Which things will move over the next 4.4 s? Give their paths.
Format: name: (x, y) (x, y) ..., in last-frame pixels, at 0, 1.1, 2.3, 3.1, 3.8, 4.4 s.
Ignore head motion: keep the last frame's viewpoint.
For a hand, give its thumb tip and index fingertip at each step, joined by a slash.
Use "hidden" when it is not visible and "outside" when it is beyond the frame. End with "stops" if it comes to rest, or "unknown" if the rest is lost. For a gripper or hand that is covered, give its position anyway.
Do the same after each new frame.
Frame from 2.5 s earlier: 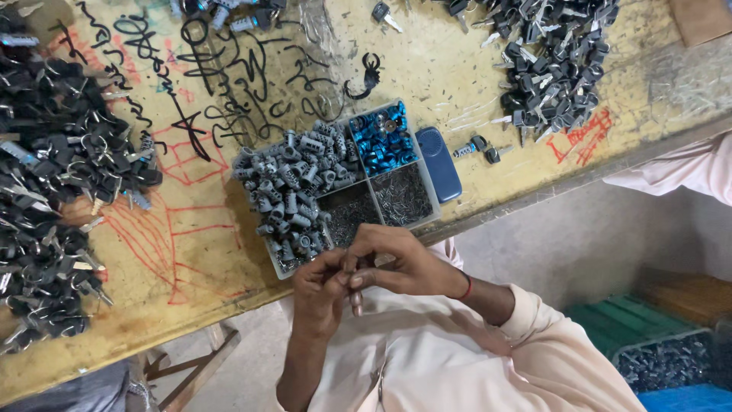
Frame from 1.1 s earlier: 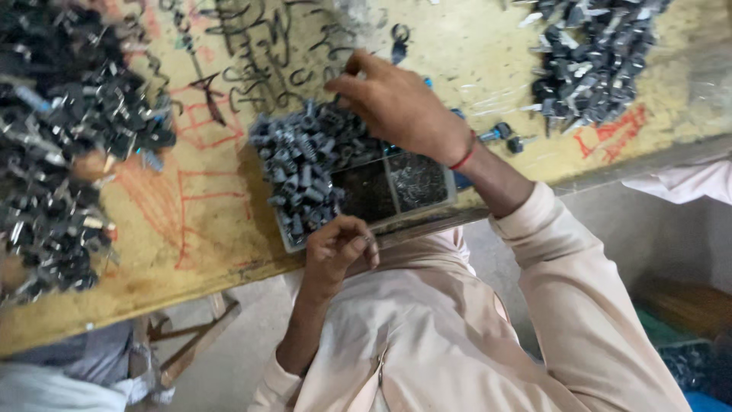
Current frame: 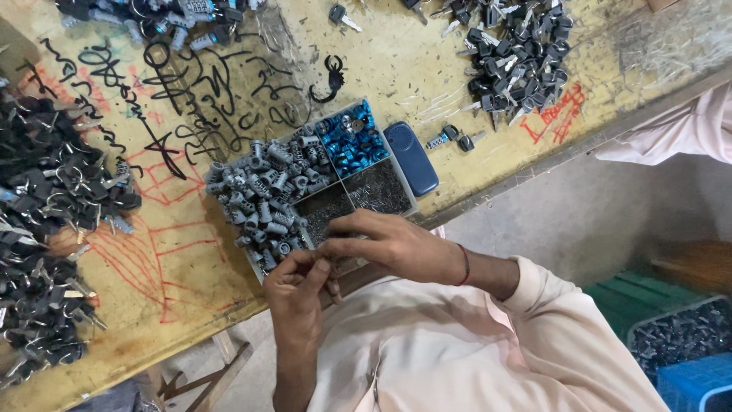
gray lock cylinder: hidden hidden (348, 267) (347, 255) (335, 264) (325, 272)
blue metal cap: hidden hidden hidden (392, 181) (359, 231) (336, 268)
left hand: (323, 262)/(324, 263) (327, 274)/(322, 279) (346, 274)/(342, 260) (348, 268)/(348, 258) (343, 277)/(344, 257) (339, 270)/(330, 260)
right hand: (357, 263)/(322, 247) (378, 276)/(336, 261) (361, 157)/(371, 147) (397, 193)/(386, 176) (352, 267)/(349, 246) (481, 128)/(477, 109)

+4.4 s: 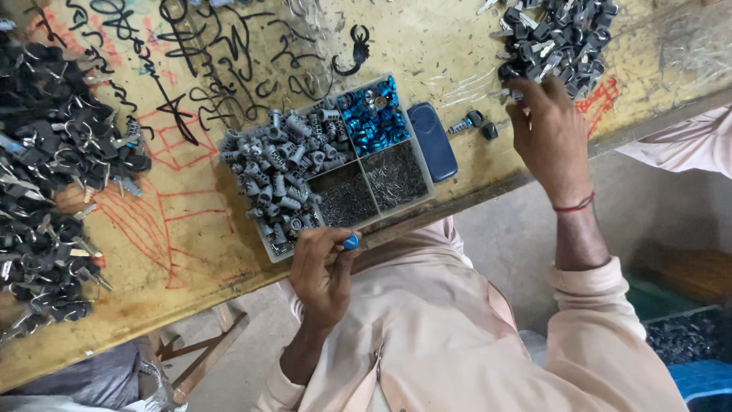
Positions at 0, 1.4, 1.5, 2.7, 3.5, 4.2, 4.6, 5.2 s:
blue metal cap: (351, 240) (361, 223) (356, 235) hidden hidden hidden hidden hidden
black-headed keys on a ring: hidden (379, 256) (372, 209) hidden hidden hidden hidden hidden
small metal lock plug: hidden hidden hidden (302, 241) (338, 211) (314, 186) (330, 202) (348, 204)
left hand: (354, 243)/(346, 232) (378, 265)/(369, 251) (355, 275)/(356, 272) (305, 257)/(298, 251) (333, 217)/(329, 209) (306, 190)/(312, 182) (330, 205)/(329, 196) (341, 212)/(340, 201)
right hand: (512, 106)/(510, 86) (385, 287)/(350, 240) (369, 245)/(342, 196) (345, 207)/(347, 194) (346, 207)/(348, 209) (368, 181)/(368, 186) (371, 181)/(374, 184) (357, 200)/(355, 201)

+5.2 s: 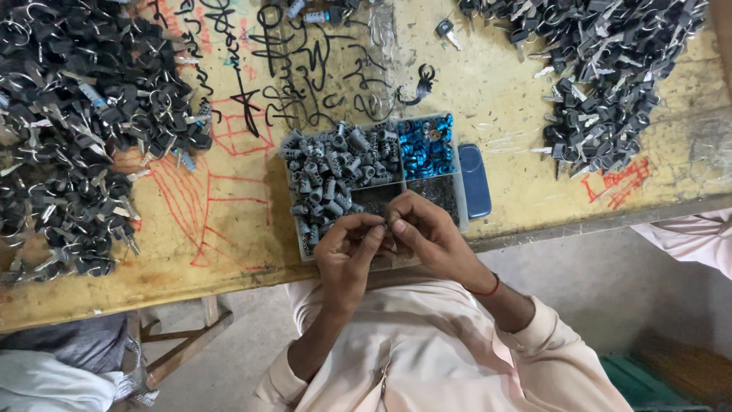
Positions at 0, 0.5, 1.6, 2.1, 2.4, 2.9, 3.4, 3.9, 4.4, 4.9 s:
gray lock cylinder: hidden hidden hidden hidden hidden hidden (377, 169) (378, 170) (398, 250) (394, 252)
small metal lock plug: (385, 225) (389, 233) (399, 235) (395, 240) (395, 244) (392, 263) (397, 272) (401, 271) (391, 248) hidden
left hand: (377, 231)/(377, 221) (384, 239)/(384, 231) (397, 237)/(398, 229) (388, 243)/(394, 237) (388, 248)/(393, 240) (389, 266)/(398, 260) (392, 269)/(396, 266) (396, 270)/(399, 267) (387, 252)/(387, 253) (388, 258)/(384, 260)
right hand: (397, 223)/(393, 224) (399, 234)/(406, 219) (419, 225)/(421, 217) (402, 247)/(404, 237) (401, 248)/(404, 239) (402, 266)/(397, 256) (381, 173)/(387, 166) (388, 178)/(395, 172) (412, 247)/(394, 235) (411, 248)/(390, 239)

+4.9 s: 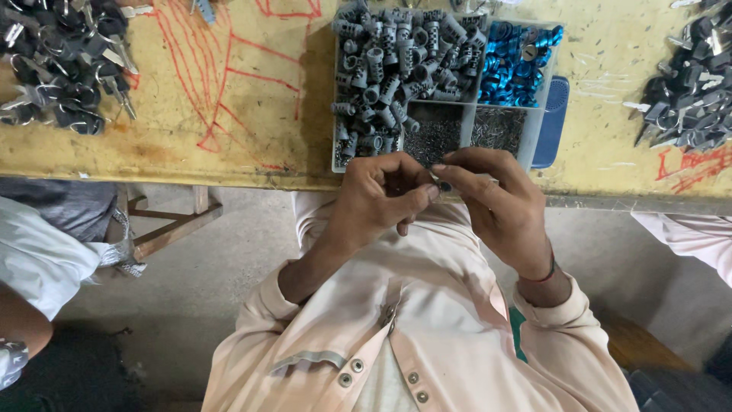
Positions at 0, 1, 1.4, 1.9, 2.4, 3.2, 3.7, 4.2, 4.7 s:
gray lock cylinder: (443, 185) (436, 224) (429, 211) (444, 210) (445, 185) (436, 215) (443, 199) hidden hidden
blue metal cap: hidden hidden hidden (524, 59) (495, 149) (470, 180) (452, 202) (456, 189) (462, 168)
black-headed keys on a ring: hidden hidden hidden hidden hidden hidden (689, 125) (511, 189) (487, 158)
left hand: (433, 191)/(426, 192) (427, 230)/(430, 219) (424, 216)/(429, 203) (439, 214)/(447, 205) (440, 200)/(450, 187) (443, 223)/(456, 203) (455, 200)/(461, 188) (449, 191)/(461, 170) (462, 182)/(462, 151)

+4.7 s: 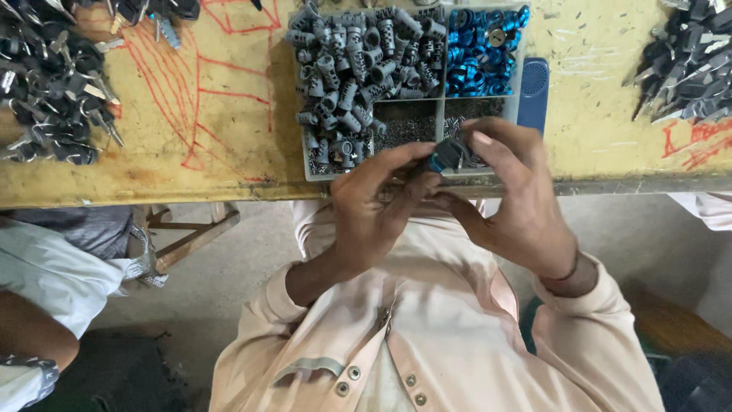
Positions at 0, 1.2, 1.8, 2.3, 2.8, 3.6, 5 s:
blue metal cap: (436, 164) (443, 173) (517, 135) (591, 98) stops
black-headed keys on a ring: (452, 153) (454, 171) (635, 85) (582, 123) stops
left hand: (432, 180)/(428, 148) (428, 195)/(432, 170) (366, 180)/(366, 158) (323, 167)/(336, 151) (330, 160)/(333, 155) (333, 166)/(334, 158) (393, 164)/(398, 149)
right hand: (445, 199)/(472, 143) (446, 179)/(430, 143) (607, 119)/(636, 88) (411, 149)/(414, 139) (408, 148)/(417, 137) (414, 143)/(417, 132) (444, 148)/(435, 146)

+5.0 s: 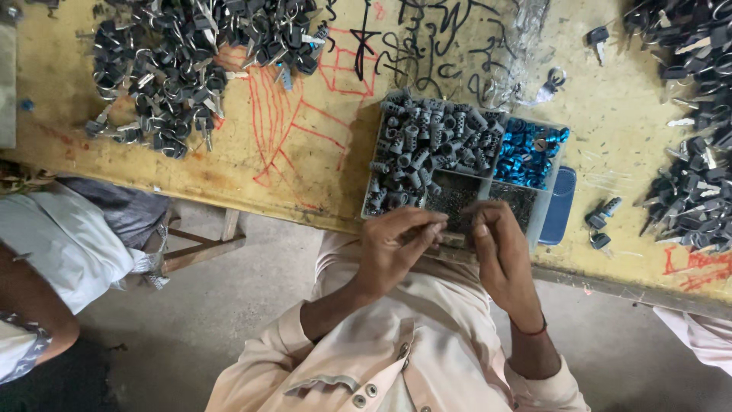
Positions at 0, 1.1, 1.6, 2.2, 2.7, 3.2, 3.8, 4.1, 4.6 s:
small metal lock plug: (441, 225) (463, 236) (469, 240) (466, 245) (463, 250) (454, 249) (459, 251) (455, 243) (460, 242)
left hand: (435, 227)/(443, 215) (451, 240)/(455, 233) (456, 245)/(462, 234) (454, 247)/(458, 240) (455, 252)/(460, 244) (448, 252)/(453, 244) (452, 254)/(457, 248) (450, 243)/(453, 239) (451, 241)/(457, 235)
right hand: (480, 224)/(472, 221) (471, 235)/(468, 218) (476, 233)/(462, 238) (474, 240)/(457, 246) (472, 242)/(479, 228) (509, 236)/(521, 230) (512, 227)/(518, 217) (521, 225)/(528, 220) (463, 248)/(470, 241)

